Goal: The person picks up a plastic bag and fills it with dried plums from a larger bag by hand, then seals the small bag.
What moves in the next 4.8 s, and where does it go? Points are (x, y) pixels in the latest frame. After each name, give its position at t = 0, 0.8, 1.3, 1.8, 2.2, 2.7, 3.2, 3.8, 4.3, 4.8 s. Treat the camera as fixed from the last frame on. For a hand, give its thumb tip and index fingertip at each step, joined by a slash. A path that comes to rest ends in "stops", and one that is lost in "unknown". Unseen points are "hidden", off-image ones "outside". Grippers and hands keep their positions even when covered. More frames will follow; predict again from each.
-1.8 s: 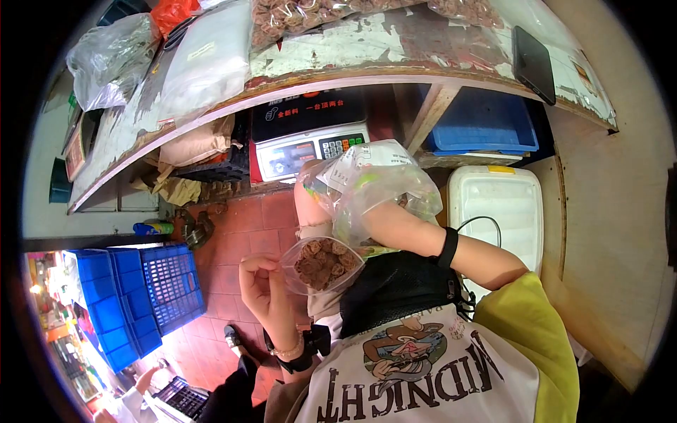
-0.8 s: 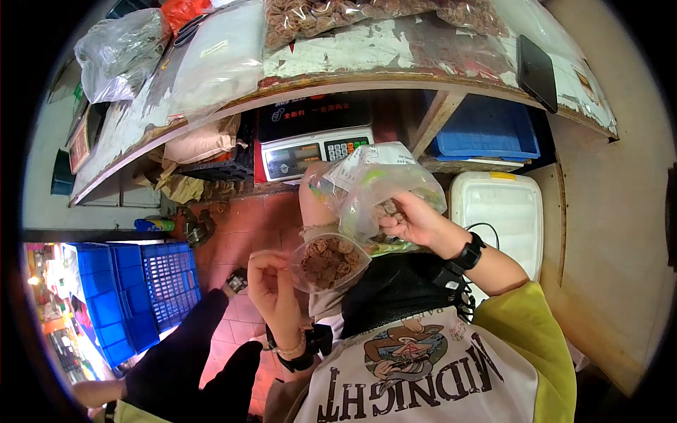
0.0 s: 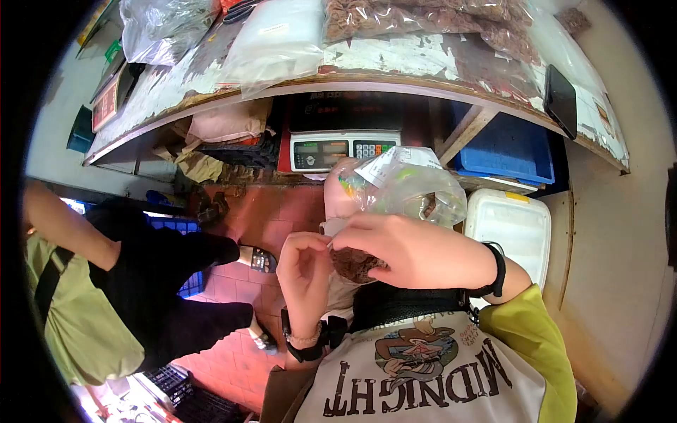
small clear zip bag: (353, 266) (361, 251) (358, 253) (359, 253) (361, 252) (363, 250) (365, 249) (366, 246) stops
right hand: (371, 265)/(349, 249) (440, 200)/(446, 177) (449, 202)/(453, 178) (445, 204)/(449, 180) (447, 186)/(452, 159) (427, 229)/(428, 210) (393, 185)/(410, 172) (395, 181)/(403, 162) (394, 214)/(385, 195) (384, 213)/(381, 205)

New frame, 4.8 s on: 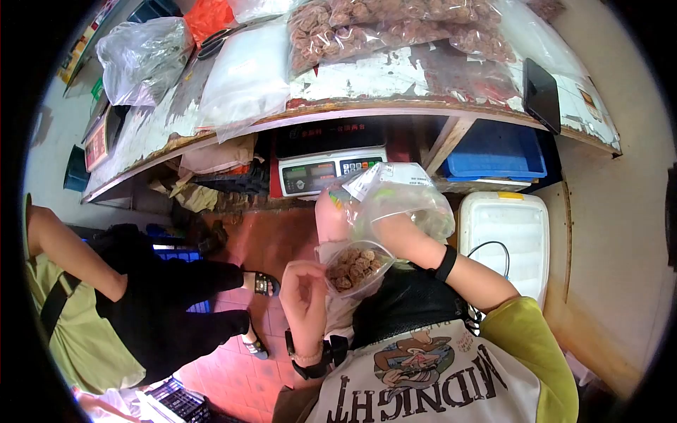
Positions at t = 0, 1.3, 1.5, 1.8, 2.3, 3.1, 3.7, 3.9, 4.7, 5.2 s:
small clear zip bag: (357, 269) (363, 270) (363, 269) (364, 275) (353, 287) (348, 280) (347, 278) (343, 276) (357, 272) (354, 271)
handful of brown dried plums: hidden (403, 215) (401, 226) (416, 237) (358, 280) (358, 271) hidden hidden hidden hidden
left hand: (319, 274)/(319, 272) (326, 275)/(325, 271) (327, 276)/(327, 272) (327, 282)/(326, 276) (334, 277)/(327, 269) (322, 276)/(315, 274) (320, 282)/(315, 276) (316, 280)/(312, 276) stops
right hand: (375, 231)/(371, 224) (382, 223)/(382, 213) (387, 230)/(387, 213) (397, 247)/(399, 226) (359, 286)/(354, 269) (369, 283)/(346, 256) (367, 300)/(356, 275) (366, 309)/(348, 282) (389, 218)/(382, 207) (401, 245)/(383, 229)

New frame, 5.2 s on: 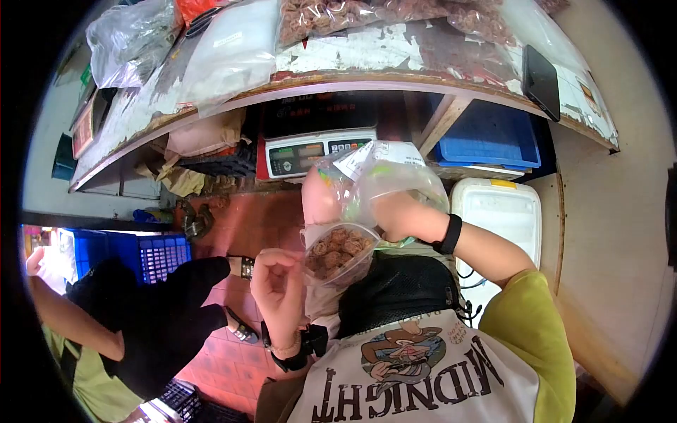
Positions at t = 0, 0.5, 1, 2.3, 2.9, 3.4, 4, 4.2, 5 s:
small clear zip bag: (340, 255) (338, 256) (338, 253) (344, 246) (339, 248) (335, 280) (333, 281) (335, 281) (330, 257)
handful of brown dried plums: hidden hidden hidden (393, 227) (402, 212) (352, 270) (335, 275) hidden hidden
left hand: (297, 263)/(290, 260) (295, 262)/(289, 261) (295, 261)/(288, 260) (304, 256)/(300, 254) (301, 263)/(298, 257) (315, 276)/(287, 260) (310, 278)/(287, 261) (310, 276)/(286, 260) (291, 271)/(285, 246)
right hand: (390, 229)/(372, 212) (383, 229)/(379, 218) (378, 224)/(377, 216) (375, 199)/(369, 196) (400, 192)/(392, 186) (354, 284)/(342, 267) (342, 287)/(325, 268) (336, 293)/(324, 274) (367, 244)/(370, 239)

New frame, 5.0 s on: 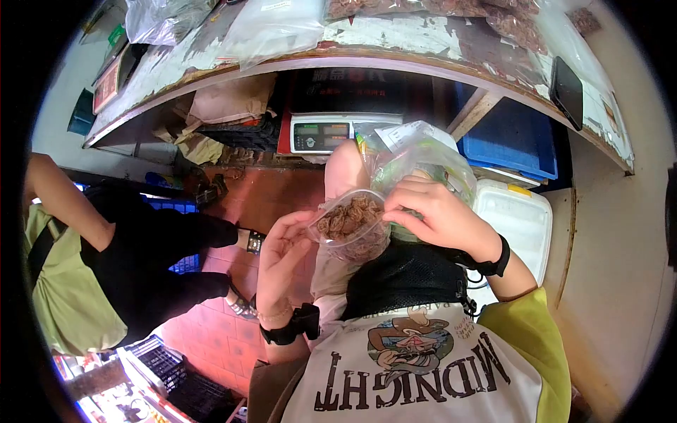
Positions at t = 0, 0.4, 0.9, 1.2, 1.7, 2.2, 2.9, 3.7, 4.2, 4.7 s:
small clear zip bag: (351, 226) (332, 226) (348, 248) (364, 253) (377, 253) (381, 246) (360, 233) (368, 229) (378, 225) (372, 225)
left hand: (309, 237)/(306, 210) (277, 212)/(277, 208) (264, 189)/(266, 178) (306, 209)/(306, 199) (385, 281)/(375, 217) (387, 271)/(382, 219) (373, 245)/(373, 212) (374, 244)/(381, 201) (371, 244)/(377, 199) (366, 243)/(372, 201)
right hand: (390, 217)/(394, 212) (371, 209)/(377, 204) (396, 166)/(399, 176) (416, 208)/(417, 211) (412, 251)/(418, 244) (402, 257)/(411, 239) (376, 260)/(356, 243) (383, 227)/(372, 218) (423, 186)/(423, 172) (425, 195)/(425, 182)

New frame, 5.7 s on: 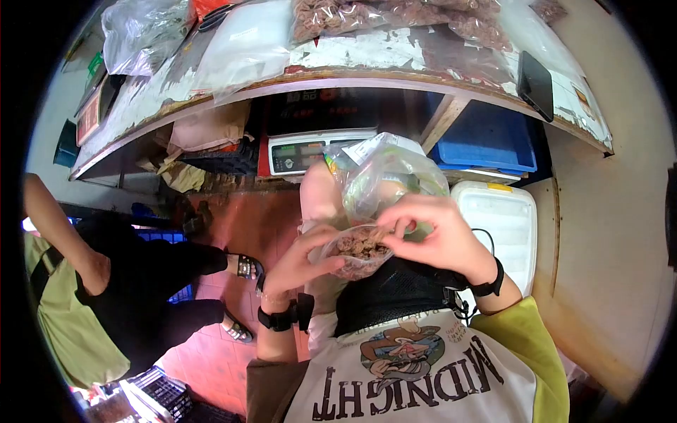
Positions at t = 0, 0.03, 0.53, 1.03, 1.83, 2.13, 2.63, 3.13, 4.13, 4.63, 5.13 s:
small clear zip bag: (358, 252) (359, 251) (362, 250) (343, 255) (330, 246) (325, 263) (325, 275) (339, 274) (339, 274) (341, 269) (343, 265)
left hand: (345, 262)/(348, 237) (345, 262)/(348, 237) (343, 258)/(341, 237) (303, 263)/(299, 258) (277, 220)/(284, 228) (275, 239)/(284, 244) (284, 264)/(294, 269) (299, 267)/(304, 274) (321, 263)/(323, 267) (324, 256)/(326, 259) (323, 250)/(326, 254)
right hand: (389, 239)/(385, 222) (394, 230)/(393, 213) (398, 243)/(388, 223) (377, 246)/(379, 239) (358, 202)/(360, 214) (354, 245)/(348, 235) (353, 258)/(330, 246) (404, 240)/(393, 221) (380, 253)/(379, 247) (379, 246)/(372, 239) (383, 241)/(377, 235)

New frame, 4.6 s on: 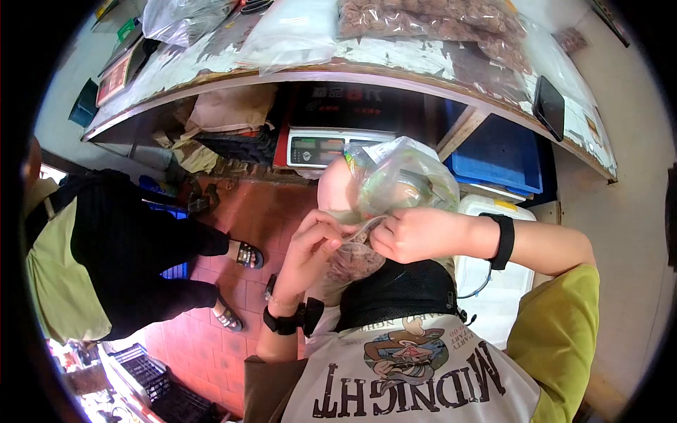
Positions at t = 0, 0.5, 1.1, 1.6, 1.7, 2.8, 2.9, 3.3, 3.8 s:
small clear zip bag: (355, 255) (359, 251) (360, 252) (359, 242) (353, 244) (344, 235) (346, 235) (343, 229) (349, 232)
left hand: (342, 239)/(342, 243) (342, 232)/(344, 237) (339, 236)/(342, 244) (313, 221)/(320, 229) (305, 216)/(313, 224) (297, 230)/(302, 232) (289, 226)/(297, 228) (298, 218)/(303, 219) (311, 231)/(307, 226)
right hand: (394, 238)/(388, 230) (399, 232)/(393, 226) (396, 236)/(392, 222) (404, 219)/(405, 204) (399, 235)/(400, 219) (400, 226)/(395, 224) (397, 222)/(394, 219) (382, 208)/(384, 205) (374, 218)/(379, 210)

